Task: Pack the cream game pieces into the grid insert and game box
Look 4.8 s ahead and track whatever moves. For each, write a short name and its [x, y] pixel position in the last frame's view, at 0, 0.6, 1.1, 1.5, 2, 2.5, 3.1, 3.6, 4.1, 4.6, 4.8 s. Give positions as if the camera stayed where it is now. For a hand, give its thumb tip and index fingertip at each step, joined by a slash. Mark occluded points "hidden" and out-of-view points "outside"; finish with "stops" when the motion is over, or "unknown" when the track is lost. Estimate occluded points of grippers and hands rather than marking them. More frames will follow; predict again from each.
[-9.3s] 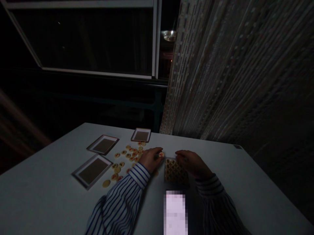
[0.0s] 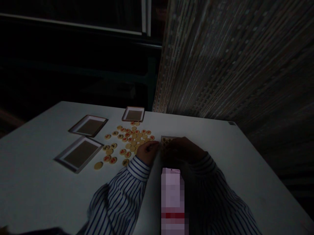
left hand: [158, 145]/[159, 144] [159, 147]/[160, 144] [160, 149]/[162, 146] [161, 150]/[163, 147] [161, 150]/[163, 147] [161, 150]/[163, 146] [160, 149]/[162, 146] [161, 153]/[163, 149] [141, 164]/[145, 158] [106, 162]/[109, 157] [102, 161]/[105, 156]
right hand: [168, 151]/[170, 151] [185, 148]/[182, 144] [185, 151]/[181, 148] [185, 153]/[181, 148] [185, 153]/[181, 147] [185, 152]/[181, 147] [187, 152]/[184, 149] [189, 150]/[186, 147] [186, 151]/[184, 147] [161, 153]/[160, 153] [145, 165]/[144, 161]

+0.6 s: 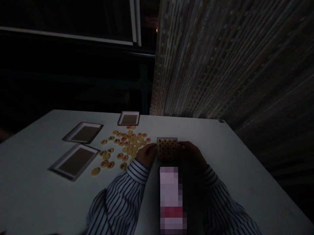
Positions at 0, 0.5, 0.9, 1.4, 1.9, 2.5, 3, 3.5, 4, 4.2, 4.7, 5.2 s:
left hand: [155, 149]/[156, 146] [156, 151]/[158, 147] [157, 151]/[159, 148] [158, 151]/[159, 148] [157, 151]/[159, 148] [156, 150]/[158, 147] [157, 153]/[159, 150] [138, 165]/[142, 160] [104, 167]/[106, 162] [100, 166]/[102, 161] [103, 168]/[104, 161] [105, 167]/[105, 160]
right hand: [180, 147]/[177, 144] [180, 150]/[176, 148] [180, 152]/[176, 147] [180, 152]/[176, 147] [180, 151]/[177, 147] [182, 151]/[179, 148] [184, 149]/[180, 147] [180, 149]/[178, 147] [157, 154]/[156, 153] [142, 166]/[141, 162] [123, 171]/[125, 166] [121, 170]/[124, 165]

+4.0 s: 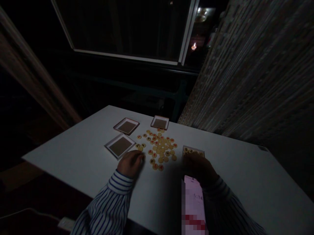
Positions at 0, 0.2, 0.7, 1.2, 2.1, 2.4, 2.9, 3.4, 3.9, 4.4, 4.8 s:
round cream game piece with red character: hidden hidden hidden [139, 156] [141, 154] [147, 154] [163, 150] [181, 147] hidden hidden hidden
left hand: [141, 156]/[142, 153] [138, 155]/[138, 152] [138, 158]/[139, 153] [138, 157]/[138, 152] [142, 157]/[139, 149] [148, 157]/[146, 149] [164, 153]/[163, 146] [181, 149]/[182, 142] [185, 151]/[184, 148] [187, 152]/[186, 151] [186, 154]/[185, 150]
right hand: [186, 160]/[184, 159] [171, 166]/[169, 163] [154, 165]/[154, 161] [153, 163]/[154, 161] [171, 155]/[169, 152] [182, 150]/[179, 147] [192, 146]/[189, 142] [197, 145]/[193, 142] [200, 147]/[196, 144] [196, 146]/[193, 146] [193, 151]/[189, 151]

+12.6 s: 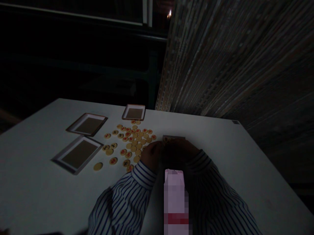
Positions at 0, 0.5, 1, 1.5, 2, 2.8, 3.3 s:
left hand: [160, 145]/[162, 143] [159, 144]/[161, 142] [150, 138]/[151, 136] [144, 130]/[144, 129] [147, 118]/[146, 117] [134, 115]/[135, 112] [140, 120]/[141, 117]

